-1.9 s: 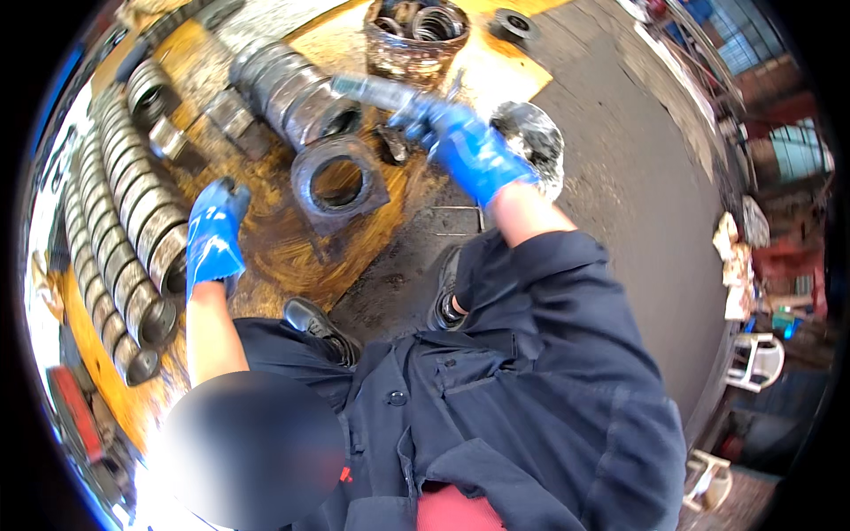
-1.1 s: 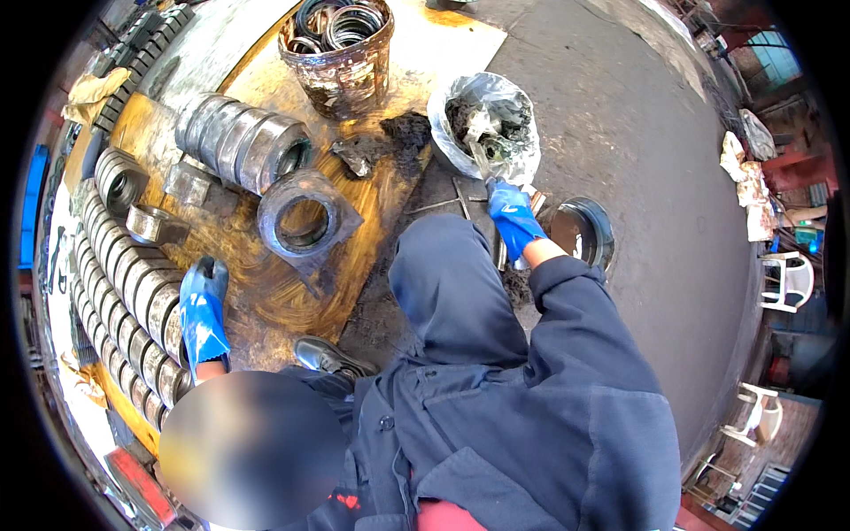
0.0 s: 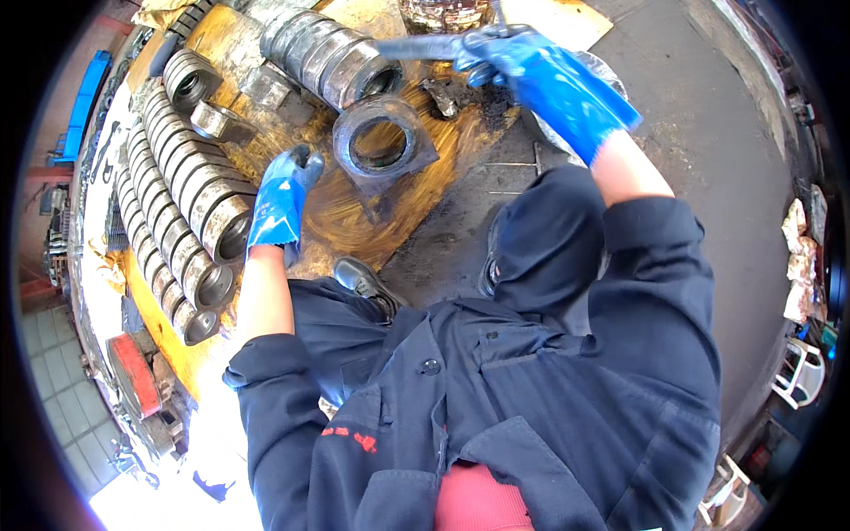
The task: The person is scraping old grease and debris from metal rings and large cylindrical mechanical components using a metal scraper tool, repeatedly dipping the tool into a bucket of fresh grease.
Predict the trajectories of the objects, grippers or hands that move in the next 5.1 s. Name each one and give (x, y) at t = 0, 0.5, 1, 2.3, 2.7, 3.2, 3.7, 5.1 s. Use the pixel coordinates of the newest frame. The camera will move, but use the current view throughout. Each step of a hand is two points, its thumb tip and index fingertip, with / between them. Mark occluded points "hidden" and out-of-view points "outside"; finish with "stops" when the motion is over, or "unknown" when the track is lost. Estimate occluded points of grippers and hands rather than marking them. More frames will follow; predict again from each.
flat metal scraper: (436, 48) (473, 126) (467, 136) (392, 197) (429, 184) (422, 187) (395, 204) (375, 236)
left hand: (314, 159)/(302, 151) (339, 111)/(335, 120) (341, 112)/(337, 123) (253, 160)/(248, 164) unknown
right hand: (471, 49)/(472, 52) (482, 114)/(493, 126) (475, 138)/(484, 142) (404, 202)/(406, 197) (447, 176)/(442, 177) (438, 174)/(438, 179) (416, 191)/(414, 193) (379, 234)/(373, 232)

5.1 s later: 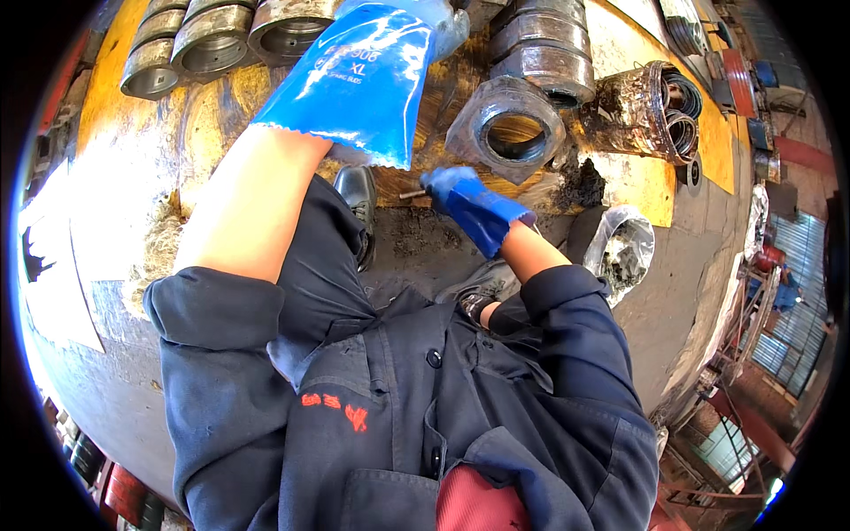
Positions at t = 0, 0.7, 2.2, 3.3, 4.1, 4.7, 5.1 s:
flat metal scraper: (428, 185) (409, 172) (579, 244) (544, 203) (573, 237) (568, 220) (586, 210)
steel bearing housing with round bore: (507, 129) (507, 129) (499, 128) (496, 156) (488, 155) (499, 160) (508, 165)
left hand: (464, 15)/(425, 23) (472, 26)/(444, 22) (537, 78)/(521, 77) (513, 128)/(498, 113) (491, 116)/(487, 104) (501, 121)/(498, 112) (510, 127)/(502, 115)
right hand: (435, 188)/(427, 179) (420, 182)/(418, 176) (594, 262)/(583, 259) (553, 227)/(552, 228) (573, 267)/(572, 256) (566, 254)/(568, 235) (589, 240)/(589, 222)

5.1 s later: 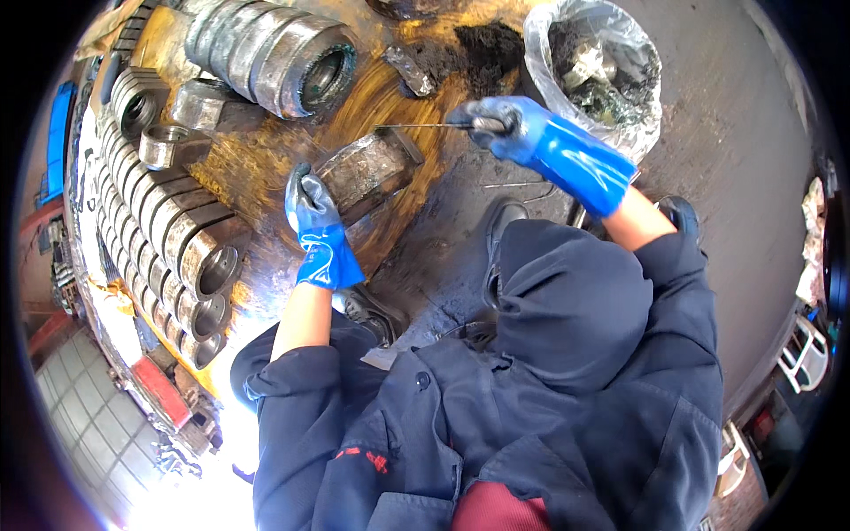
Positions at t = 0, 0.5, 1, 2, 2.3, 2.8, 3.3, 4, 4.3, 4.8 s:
flat metal scraper: (438, 126) (413, 148) (412, 201) (418, 172) (417, 178) (364, 188) (335, 245) (328, 213) (321, 220) (329, 250)
left hand: (309, 176)/(305, 168) (249, 161)/(251, 157) (152, 219)/(152, 203) (130, 237)/(137, 217) (124, 252)/(131, 229) (122, 274)/(137, 244) (125, 275)/(136, 247) (129, 282)/(139, 251) stops
right hand: (488, 141)/(462, 128) (440, 157)/(421, 151) (443, 206)/(425, 186) (448, 177)/(439, 160) (437, 189)/(417, 175) (422, 215)/(385, 198) (377, 252)/(354, 235) (360, 228)/(344, 209) (358, 242)/(335, 217) (341, 259)/(340, 236)

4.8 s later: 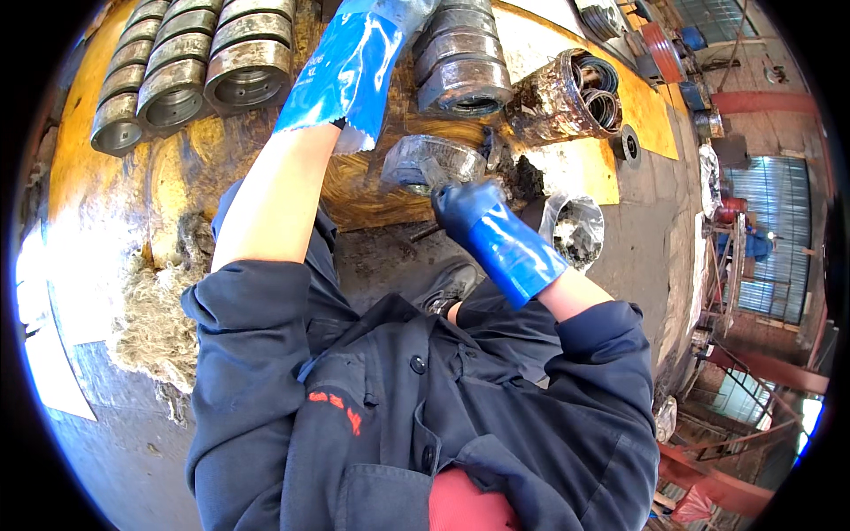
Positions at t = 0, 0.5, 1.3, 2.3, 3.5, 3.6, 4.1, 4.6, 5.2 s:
flat metal scraper: (437, 183) (441, 161) (597, 230) (554, 170) (509, 212) (505, 214) (478, 192) (448, 178) (438, 126)
steel bearing housing with round bore: (430, 163) (430, 163) (430, 163) (430, 163) (487, 170) (484, 173) (441, 160) (412, 157) (414, 154)
left hand: (448, 22)/(436, 21) (451, 21)/(440, 18) (450, 29)/(442, 31) (436, 178)/(434, 195) (498, 161)/(479, 156) (493, 165)/(470, 155) (431, 126)/(416, 128) (389, 133)/(374, 138) (433, 112)/(432, 117)
right hand: (450, 195)/(449, 185) (442, 176)/(454, 179) (606, 245)/(600, 242) (575, 201)/(568, 197) (488, 209)/(481, 204) (482, 210)/(473, 205) (459, 197)/(462, 195) (442, 199)/(450, 191) (453, 143)/(451, 147)

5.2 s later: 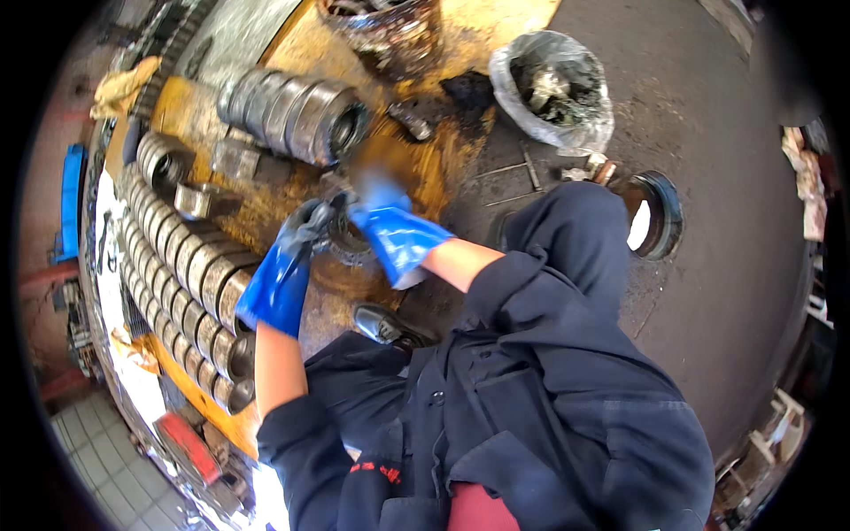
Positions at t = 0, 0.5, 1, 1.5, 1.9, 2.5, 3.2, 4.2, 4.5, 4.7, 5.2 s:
flat metal scraper: (337, 206) (258, 188) (265, 222) (273, 216) (273, 211) (283, 229) (285, 226) (290, 235) (296, 230) (295, 228) (294, 235)
thin T-handle metal tool: (517, 167) (517, 167) (517, 167) (521, 163) (470, 132) (441, 155) (443, 170) (429, 169) (413, 169) (417, 169) (459, 179)
left hand: (320, 209)/(332, 201) (234, 212)/(263, 202) (256, 239)/(274, 237) (265, 236)/(281, 237) (273, 245)/(277, 238) (281, 253)/(287, 258) (280, 253)/(287, 253) (284, 261)/(285, 263) stops
right hand: (360, 198)/(364, 199) (379, 128)/(389, 117) (544, 191)/(554, 186) (538, 182)/(544, 178) (477, 135)/(483, 144) (445, 163)/(442, 165) (460, 164)/(451, 166) (444, 174)/(439, 185) (436, 170)/(434, 182) (438, 173)/(434, 185) (474, 192)/(476, 190)

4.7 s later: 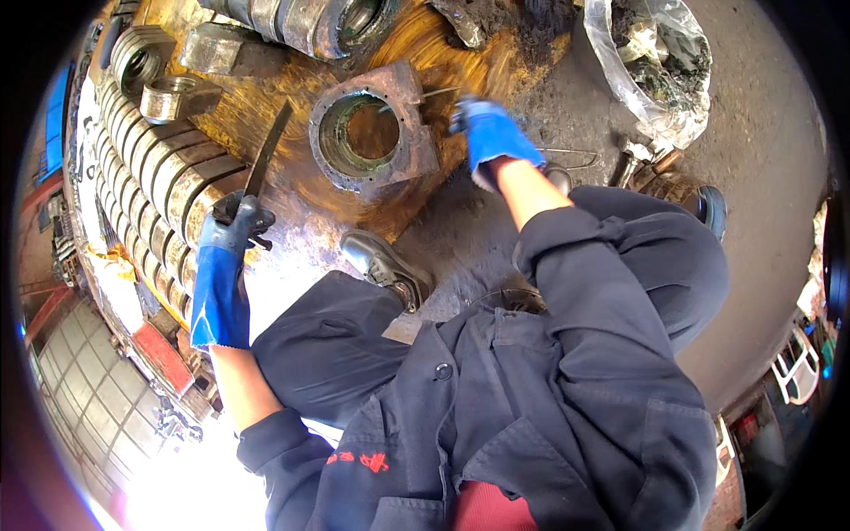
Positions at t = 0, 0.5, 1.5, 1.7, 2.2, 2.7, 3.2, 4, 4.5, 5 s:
flat metal scraper: (263, 159) (262, 170) (265, 168) (260, 168) (257, 185) (263, 181) (266, 173) (340, 120) (494, 143) (455, 155)
thin T-handle metal tool: (441, 92) (486, 112) (443, 129) (470, 120) (441, 129) (474, 117) (509, 103) (556, 90) stops
left hand: (253, 205)/(257, 204) (248, 208)/(252, 208) (255, 203)/(258, 206) (249, 209)/(256, 216) (253, 207)/(250, 209) (253, 208)/(248, 210) (256, 208)/(259, 211) (331, 174)/(340, 163) (284, 147)/(291, 140) (283, 166)/(275, 146)
right hand: (464, 96)/(456, 109) (506, 130)/(508, 126) (460, 142)/(458, 154) (478, 137)/(476, 149) (466, 141)/(472, 151) (485, 130)/(487, 143) (526, 115)/(536, 122) (326, 189)/(334, 165) (482, 169)/(487, 159) (468, 181)/(466, 175)

